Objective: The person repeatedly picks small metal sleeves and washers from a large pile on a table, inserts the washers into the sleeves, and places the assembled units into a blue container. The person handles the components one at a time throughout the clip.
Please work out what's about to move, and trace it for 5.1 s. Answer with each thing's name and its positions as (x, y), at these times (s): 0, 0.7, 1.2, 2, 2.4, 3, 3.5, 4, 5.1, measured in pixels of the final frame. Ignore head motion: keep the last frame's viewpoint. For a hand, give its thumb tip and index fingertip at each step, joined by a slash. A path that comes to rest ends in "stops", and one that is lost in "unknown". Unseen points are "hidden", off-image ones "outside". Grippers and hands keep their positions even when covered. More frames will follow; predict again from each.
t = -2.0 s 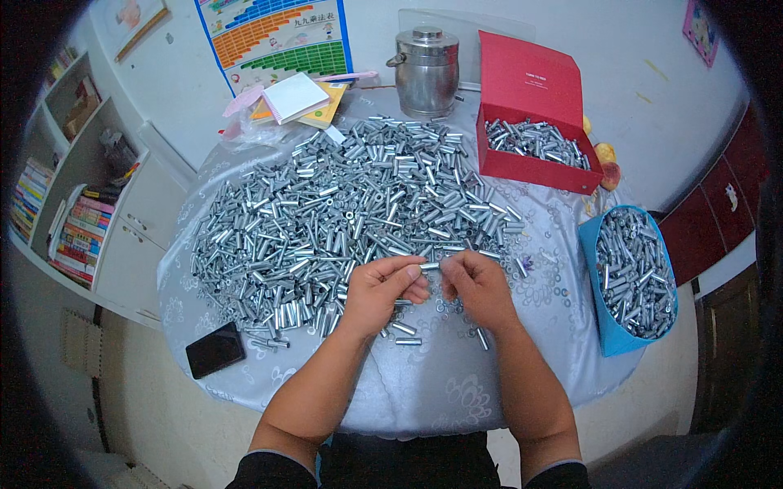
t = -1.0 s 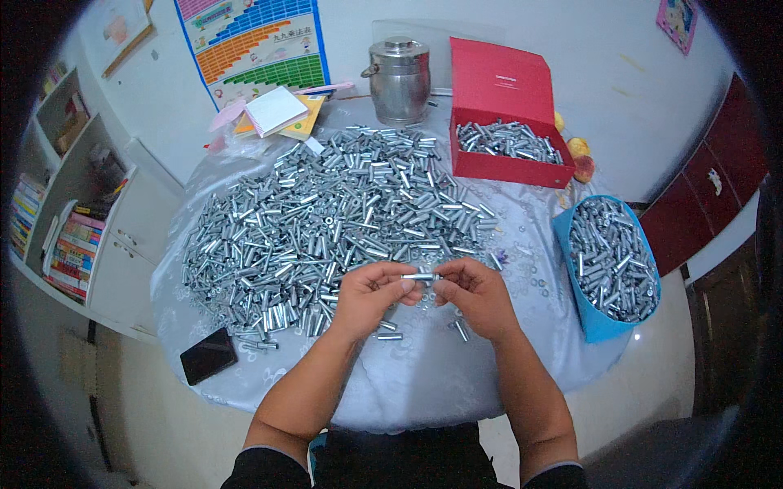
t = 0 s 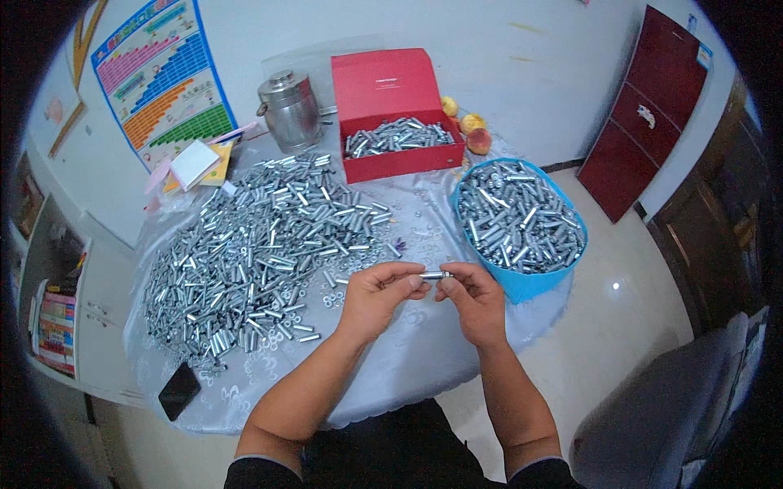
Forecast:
silver metal sleeve: hidden hidden hidden hidden (331, 254) (303, 272) (306, 262) (312, 256) (307, 269)
silver threaded bolt: hidden hidden hidden (304, 278) (302, 270) (286, 269) (288, 266) (294, 259) (291, 272)
left hand: (415, 280)/(421, 268) (476, 248)/(480, 245) (320, 288)/(327, 276) (308, 287)/(302, 272) (305, 285)/(301, 268) (275, 269)/(279, 265) (280, 273)/(284, 265) (282, 273)/(286, 260) (285, 275)/(288, 266)
right hand: (446, 280)/(444, 271) (539, 248)/(545, 238) (451, 254)/(454, 244) (335, 248)/(335, 240) (330, 258)/(332, 248) (310, 277)/(307, 268) (316, 265)/(313, 259) (321, 261)/(318, 254) (314, 270)/(305, 264)

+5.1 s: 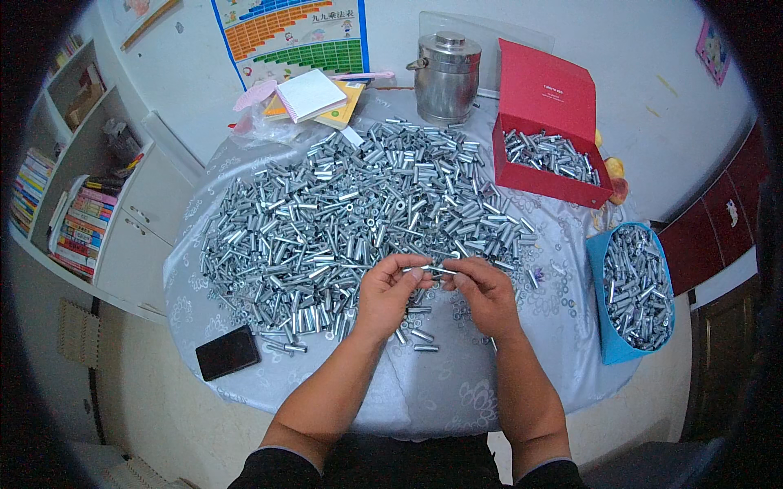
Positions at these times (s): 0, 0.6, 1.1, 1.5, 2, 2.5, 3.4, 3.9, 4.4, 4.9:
silver metal sleeve: (449, 273) (433, 268) (427, 277) (427, 280) (433, 283) (433, 276) (404, 272) (403, 269) (408, 268) (410, 269)
left hand: (419, 271)/(424, 260) (415, 263)/(429, 258) (416, 271)/(424, 266) (419, 272)/(425, 267) (436, 287)/(437, 277) (440, 284)/(444, 274) (409, 265)/(411, 261) (410, 268)/(412, 262) stops
right hand: (457, 277)/(448, 267) (447, 284)/(449, 275) (441, 293)/(444, 284) (438, 298)/(445, 283) (449, 285)/(447, 277) (452, 280)/(454, 277) (455, 288)/(455, 282) (457, 265)/(461, 252) (454, 264)/(460, 252) (460, 260)/(465, 257)

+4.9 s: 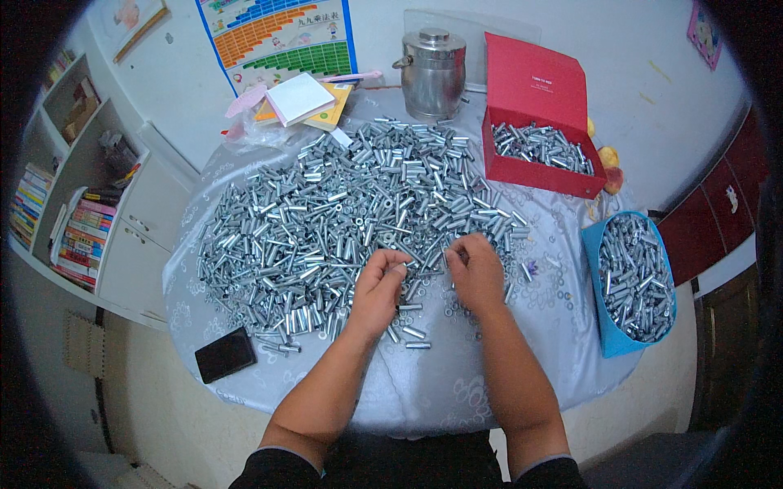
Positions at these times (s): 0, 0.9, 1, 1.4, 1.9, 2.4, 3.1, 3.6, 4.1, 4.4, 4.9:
silver metal sleeve: (400, 267) (415, 276) (417, 274) (408, 272) (406, 271) (417, 278) (417, 273) (413, 274) (401, 269) (398, 267) (413, 273)
small metal washer: (459, 252) (426, 275) (426, 273) hidden hidden hidden hidden hidden hidden hidden hidden
small metal spring washer: hidden hidden hidden hidden (440, 279) (427, 276) (425, 274) (421, 273) hidden hidden hidden
small metal nut: hidden hidden hidden hidden hidden hidden hidden hidden hidden (423, 292) (431, 272)
left hand: (404, 267)/(408, 259) (415, 274)/(421, 269) (415, 272)/(423, 267) (411, 268)/(419, 266) (408, 268)/(411, 264) (418, 276)/(422, 272) (418, 273)/(422, 263) (412, 271)/(420, 265) (403, 267)/(408, 262) (399, 265)/(404, 260) (414, 272)/(418, 266)
right hand: (451, 256)/(456, 253) (435, 271)/(434, 281) (434, 273)/(433, 282) (459, 262)/(460, 263) (445, 283)/(448, 279) (434, 274)/(432, 275) (433, 268)/(427, 273) (426, 277)/(426, 272) (459, 285)/(459, 279) (425, 301)/(429, 289) (435, 279)/(438, 268)

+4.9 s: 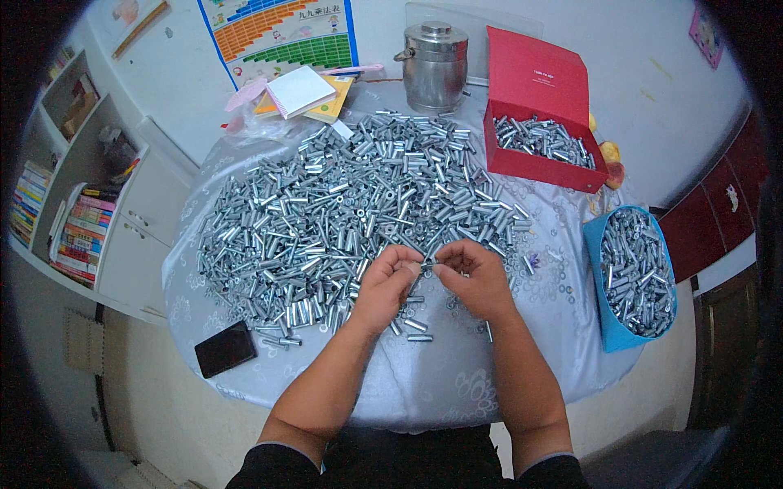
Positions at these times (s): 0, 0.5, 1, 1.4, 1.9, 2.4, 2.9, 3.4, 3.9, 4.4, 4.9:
small metal nut: (433, 264) (426, 265) (428, 272) (429, 271) (420, 271) (423, 272) (426, 273) (432, 272) (417, 276) hidden hidden
left hand: (416, 264)/(419, 258) (417, 269)/(417, 262) (412, 274)/(413, 270) (412, 273)/(414, 269) (412, 272)/(411, 268) (412, 270)/(412, 266) (420, 271)/(419, 267) (422, 273)/(422, 270) (405, 279)/(404, 276) (410, 272)/(410, 266) (409, 270)/(416, 263)
right hand: (437, 272)/(440, 260) (430, 275)/(429, 264) (431, 267)/(433, 281) (431, 273)/(432, 273) (429, 273)/(432, 273) (427, 268)/(430, 271) (430, 271)/(432, 268) (436, 275)/(441, 272) (422, 283)/(427, 276) (434, 265)/(440, 278) (440, 262)/(440, 276)

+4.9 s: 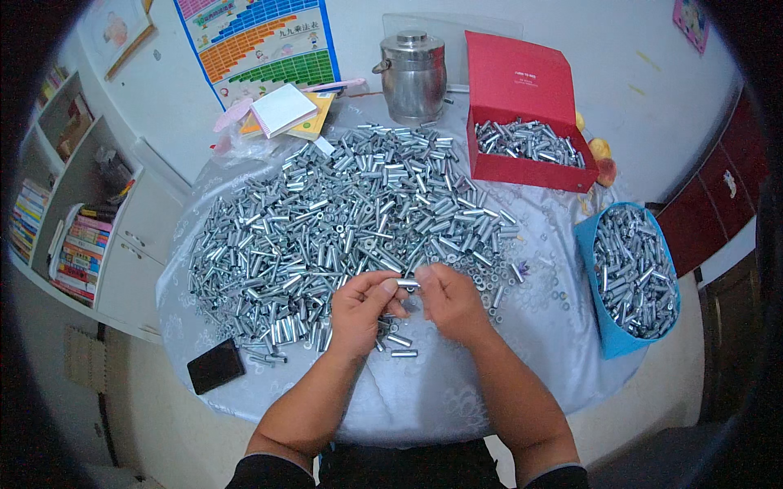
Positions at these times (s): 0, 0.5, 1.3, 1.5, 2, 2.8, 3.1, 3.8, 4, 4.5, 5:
silver metal sleeve: (407, 284) (403, 279) (412, 274) (425, 281) (522, 314) (565, 321) (603, 309) hidden hidden hidden hidden
left hand: (390, 284)/(398, 276) (385, 278)/(393, 273) (397, 283)/(401, 273) (410, 285)/(416, 275) (505, 308)/(514, 303) (559, 317)/(562, 312) (595, 312)/(599, 305) (382, 274)/(387, 268) (380, 277)/(381, 271) (405, 292)/(403, 281) (392, 286)/(390, 277)
right hand: (422, 274)/(423, 288) (422, 274)/(421, 286) (426, 265)/(426, 285) (442, 281)/(440, 285) (531, 321)/(534, 315) (583, 315)/(570, 327) (622, 303)/(608, 319) (490, 268)/(497, 265) (436, 274)/(443, 267) (427, 291)/(434, 277) (434, 283)/(437, 271)

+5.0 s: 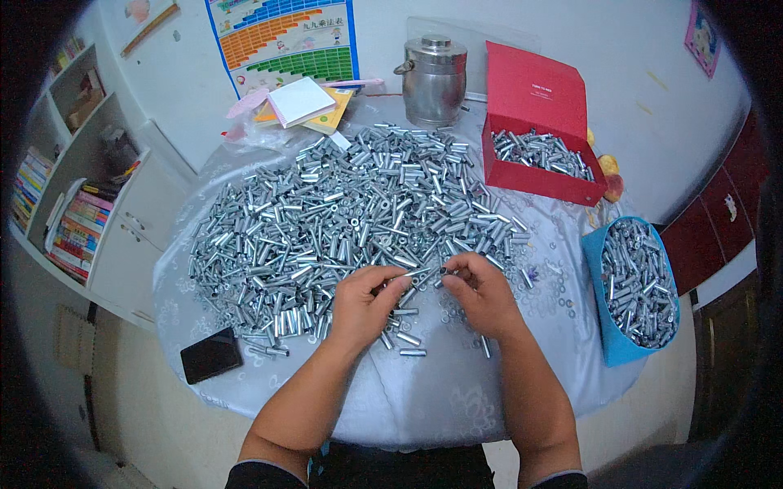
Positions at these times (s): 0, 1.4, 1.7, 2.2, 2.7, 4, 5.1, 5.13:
silver metal sleeve: (445, 271) (439, 276) (429, 278) (421, 278) (391, 265) stops
left hand: (404, 283)/(403, 274) (402, 280)/(410, 271) (405, 280)/(413, 267) (412, 283)/(416, 272) (383, 261)/(387, 256) stops
right hand: (447, 283)/(449, 271) (444, 282)/(444, 273) (439, 286)/(436, 272) (438, 285)/(438, 280) (451, 285)/(452, 280) (421, 328)/(414, 314) (408, 326)/(410, 318) (408, 326)/(411, 318)

